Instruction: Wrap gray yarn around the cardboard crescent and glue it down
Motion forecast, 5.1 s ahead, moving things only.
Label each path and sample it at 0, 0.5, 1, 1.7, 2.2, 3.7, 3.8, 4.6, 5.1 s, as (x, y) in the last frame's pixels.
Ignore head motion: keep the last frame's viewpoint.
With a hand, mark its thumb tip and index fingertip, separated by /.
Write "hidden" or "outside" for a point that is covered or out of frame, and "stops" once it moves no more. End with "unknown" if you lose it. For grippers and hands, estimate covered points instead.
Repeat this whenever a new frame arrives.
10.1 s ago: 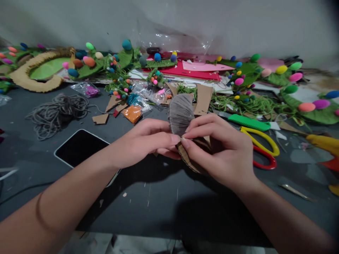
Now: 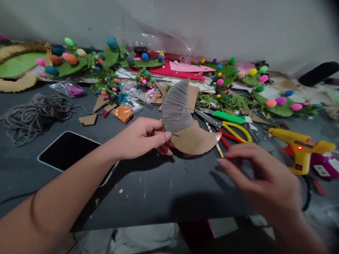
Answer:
right hand: (210, 162)/(217, 157) (175, 140)/(185, 101) (181, 136)/(190, 104) (182, 131)/(191, 103) (181, 133)/(192, 104) (191, 125)/(193, 107) (183, 133)/(188, 109) (181, 135)/(188, 113) (214, 105)/(209, 114)

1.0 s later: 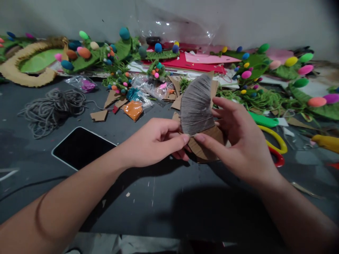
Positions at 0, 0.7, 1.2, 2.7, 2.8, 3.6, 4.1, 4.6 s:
left hand: (194, 138)/(189, 147) (197, 139)/(191, 148) (198, 141)/(191, 150) (194, 140)/(189, 149) (195, 140)/(189, 151) (196, 143)/(185, 153) (194, 140)/(187, 150) (195, 139)/(189, 148)
right hand: (198, 139)/(212, 100) (199, 134)/(212, 100) (197, 136)/(213, 101) (212, 127)/(214, 104) (201, 137)/(207, 107) (198, 138)/(207, 111) (246, 103)/(236, 115) (227, 119)/(228, 129)

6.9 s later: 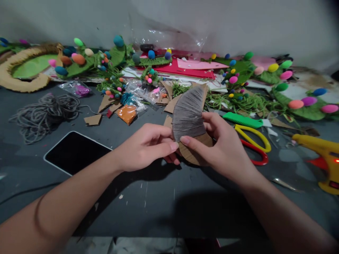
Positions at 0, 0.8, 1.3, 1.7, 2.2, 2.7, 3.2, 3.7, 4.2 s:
yarn-wrapped cardboard crescent: (191, 133) (183, 139) (184, 140) (150, 97) (200, 133) (179, 147) (192, 149) stops
bundle of gray yarn: (45, 114) (45, 114) (45, 114) (45, 114) (45, 114) (56, 108) (54, 113) (32, 115) (48, 119)
left hand: (182, 145)/(177, 153) (174, 135)/(165, 140) (169, 133)/(159, 140) (134, 97)/(131, 116) (150, 120)/(147, 130) (76, 113)/(63, 95) (39, 100)/(52, 86) (36, 102)/(30, 78) (74, 105)/(73, 97)
right hand: (184, 140)/(191, 119) (210, 96)/(210, 111) (221, 115)/(225, 124) (247, 163)/(241, 152) (242, 155)/(238, 138) (181, 146)/(180, 142) (68, 114)/(73, 104) (51, 61)/(62, 86) (94, 59)/(109, 92)

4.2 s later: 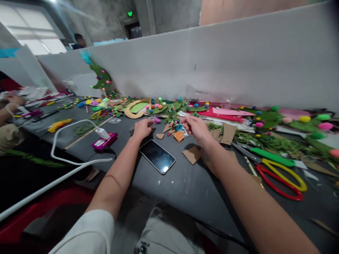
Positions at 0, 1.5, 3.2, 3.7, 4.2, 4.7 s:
left hand: (155, 126)/(154, 123) (152, 131)/(153, 128) (145, 130)/(146, 124) (145, 130)/(146, 124) stops
right hand: (184, 112)/(183, 123) (177, 107)/(168, 111) outside (296, 163)/(313, 157) unknown

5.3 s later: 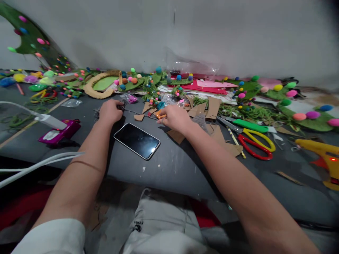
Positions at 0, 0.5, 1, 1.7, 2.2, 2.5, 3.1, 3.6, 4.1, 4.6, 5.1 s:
bundle of gray yarn: (111, 111) (110, 111) (111, 111) (121, 107) (120, 103) (125, 101) (179, 114) (175, 117) (176, 119) (172, 122) (170, 124)
left hand: (123, 111)/(122, 105) (118, 113)/(124, 107) (118, 114)/(123, 105) (122, 108)/(126, 100) (119, 104)/(120, 94) (129, 99)/(128, 90) (179, 115)/(186, 107) (175, 117)/(182, 111) (176, 122)/(180, 114) (168, 124)/(174, 118) (179, 131)/(178, 122)
right hand: (157, 122)/(160, 118) (139, 115)/(141, 111) (152, 111)/(151, 113) (207, 106)/(208, 115) (241, 93)/(246, 100) (245, 87)/(247, 96) (188, 121)/(190, 118) (191, 116)/(203, 129) (197, 111)/(188, 107) (190, 123)/(189, 125) (189, 124)/(194, 131)

